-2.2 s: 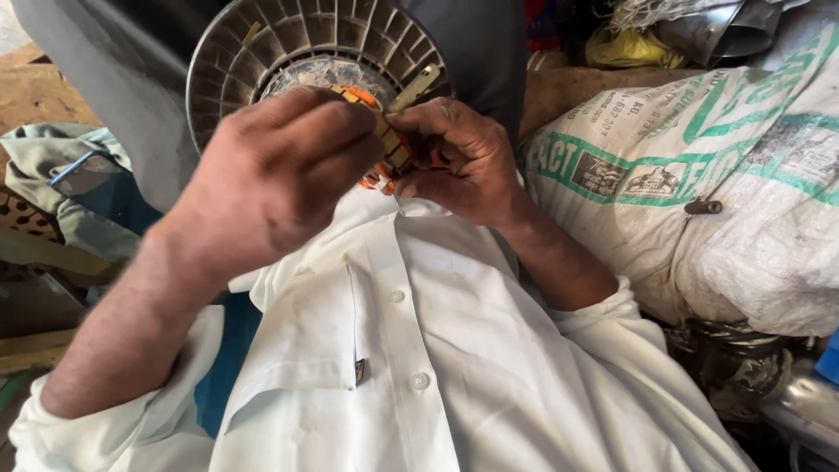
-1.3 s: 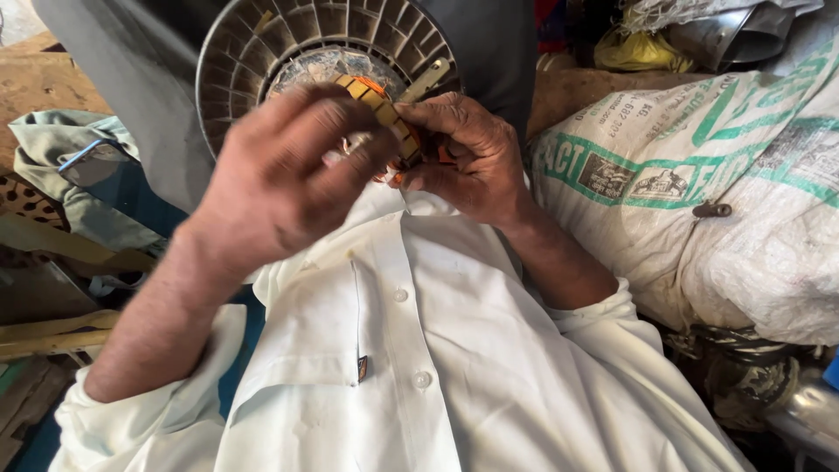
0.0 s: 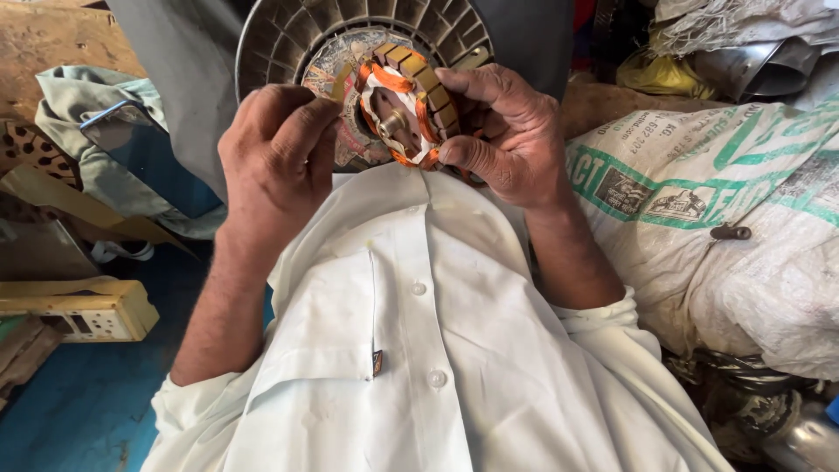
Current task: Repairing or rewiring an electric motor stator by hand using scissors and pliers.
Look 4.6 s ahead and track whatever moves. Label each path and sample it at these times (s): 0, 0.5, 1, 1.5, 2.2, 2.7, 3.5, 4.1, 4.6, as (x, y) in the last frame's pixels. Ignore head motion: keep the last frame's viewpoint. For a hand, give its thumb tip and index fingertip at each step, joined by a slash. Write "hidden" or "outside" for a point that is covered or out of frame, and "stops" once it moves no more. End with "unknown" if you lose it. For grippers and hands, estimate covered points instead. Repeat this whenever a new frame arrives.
orange-handled scissors: hidden hidden (474, 144) (594, 224) (403, 190) (336, 170) (383, 121) (415, 109) (337, 138)
left hand: (333, 113)/(330, 103) (318, 89)/(315, 84) (288, 90)/(283, 78) (413, 217)/(438, 199) (385, 204)/(371, 118) (359, 155)/(350, 119) (382, 146)/(387, 114) (390, 141)/(392, 116) (348, 93)/(348, 76)
right hand: (450, 155)/(447, 82) (455, 165)/(456, 89) (467, 163)/(487, 122) (593, 220)/(606, 195) (414, 259)/(436, 226) (427, 146)/(445, 84) (426, 150)/(439, 86) (431, 147)/(445, 80) (436, 151)/(445, 86)

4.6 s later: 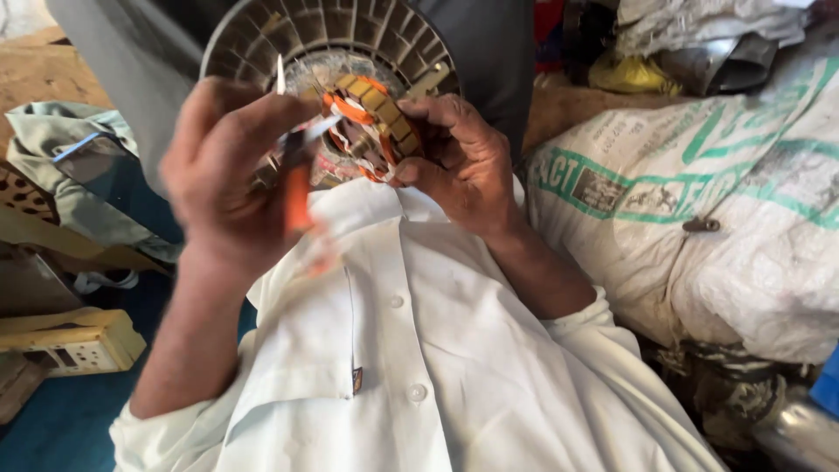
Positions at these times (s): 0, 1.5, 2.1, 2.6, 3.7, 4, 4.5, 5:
motor stator with copper windings: (370, 126) (387, 129) (371, 128) (371, 118) (378, 111) (377, 121) (375, 137) (371, 141)
orange-handled scissors: (296, 170) (345, 176) (292, 197) (345, 238) (361, 237) (363, 213) (136, 201) (292, 156)
left hand: (306, 126)/(302, 111) (374, 156)/(384, 128) (338, 136)/(323, 118) (379, 187)/(390, 159) (394, 191)/(413, 156) (397, 153)/(413, 126) (170, 148)/(145, 125) (265, 138)/(261, 111)
right hand: (401, 171)/(405, 108) (402, 183)/(404, 108) (401, 182)/(404, 111) (401, 175)/(400, 113) (393, 180)/(397, 114) (397, 181)/(398, 142) (414, 222)/(433, 87) (405, 216)/(379, 74)

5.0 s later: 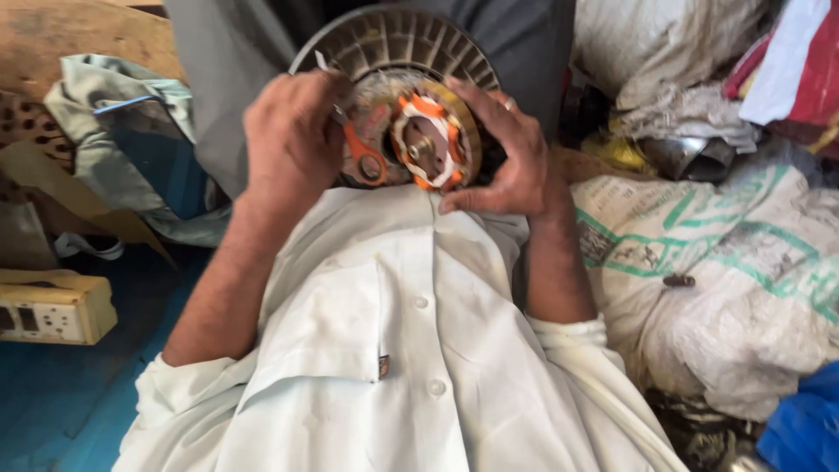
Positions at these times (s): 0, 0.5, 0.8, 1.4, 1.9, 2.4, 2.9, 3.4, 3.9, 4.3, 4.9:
motor stator with copper windings: (435, 136) (435, 129) (436, 123) (430, 120) (429, 139) (428, 130) stops
orange-handled scissors: (351, 135) (307, 136) (323, 137) (337, 155) (337, 163) (334, 154) (340, 148) (424, 216) (479, 209) (562, 149) (431, 214)
left hand: (329, 114)/(342, 87) (302, 109)/(301, 86) (295, 129)/(306, 48) (309, 122)/(328, 59) (314, 128)/(329, 76) (313, 124)/(327, 75) (322, 133)/(337, 90) (405, 207)/(430, 175) (419, 217)/(453, 178) (323, 125)/(327, 102) (419, 189)/(439, 148)
right hand: (439, 213)/(458, 83) (433, 214)/(462, 88) (442, 214)/(488, 93) (462, 154)/(480, 123) (441, 159)/(453, 86) (476, 151)/(472, 106) (460, 151)/(469, 109) (434, 233)/(445, 169) (487, 223)/(475, 199) (604, 155)/(592, 136) (443, 233)/(442, 212)

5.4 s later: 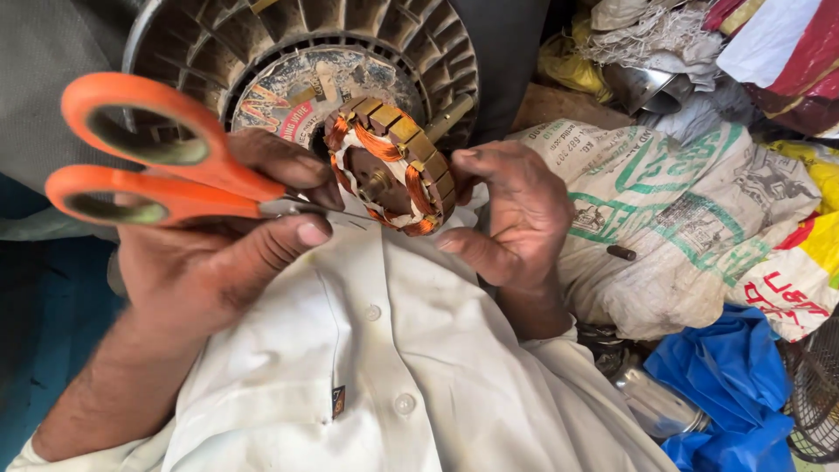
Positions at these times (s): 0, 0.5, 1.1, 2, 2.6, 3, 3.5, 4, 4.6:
motor stator with copper windings: (389, 167) (403, 158) (406, 163) (394, 173) (384, 187) (377, 183) (317, 199) (294, 170) (290, 169)
orange-handled scissors: (203, 173) (298, 144) (336, 189) (305, 166) (286, 182) (57, 220) (51, 287) (248, 359) (241, 339)
left hand: (320, 235)/(300, 190) (392, 196)/(371, 164) (412, 204)/(381, 154) (371, 213)/(362, 179) (357, 230)/(349, 188) (209, 222)/(177, 213) (180, 271)/(153, 237) (263, 328)/(243, 308) (262, 295)/(237, 285)
right hand: (444, 242)/(471, 156) (430, 240)/(454, 146) (427, 243)/(448, 145) (441, 239)/(465, 164) (448, 220)/(473, 175) (441, 248)/(442, 139) (332, 304)/(320, 115) (283, 262)/(302, 76) (288, 254)/(290, 105)

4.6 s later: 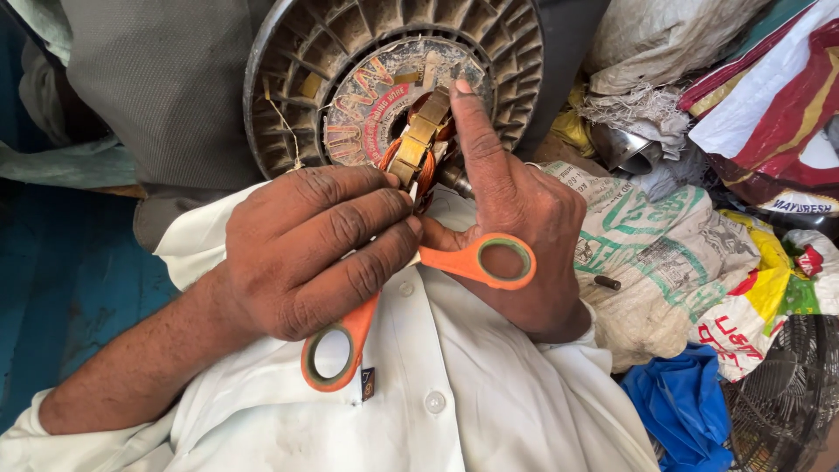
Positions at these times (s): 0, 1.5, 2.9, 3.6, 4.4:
motor stator with copper windings: (419, 144) (443, 141) (450, 198) (450, 175) (460, 175)
orange-handled scissors: (400, 275) (342, 221) (373, 171) (384, 124) (459, 306)
left hand: (421, 240)/(413, 225) (384, 187)/(373, 167) (406, 210)/(400, 170) (409, 176)/(416, 155) (456, 280)/(463, 271)
right hand: (390, 221)/(470, 89) (422, 230)/(496, 106) (425, 261)/(497, 140) (420, 262)/(495, 138) (430, 247)/(497, 141)

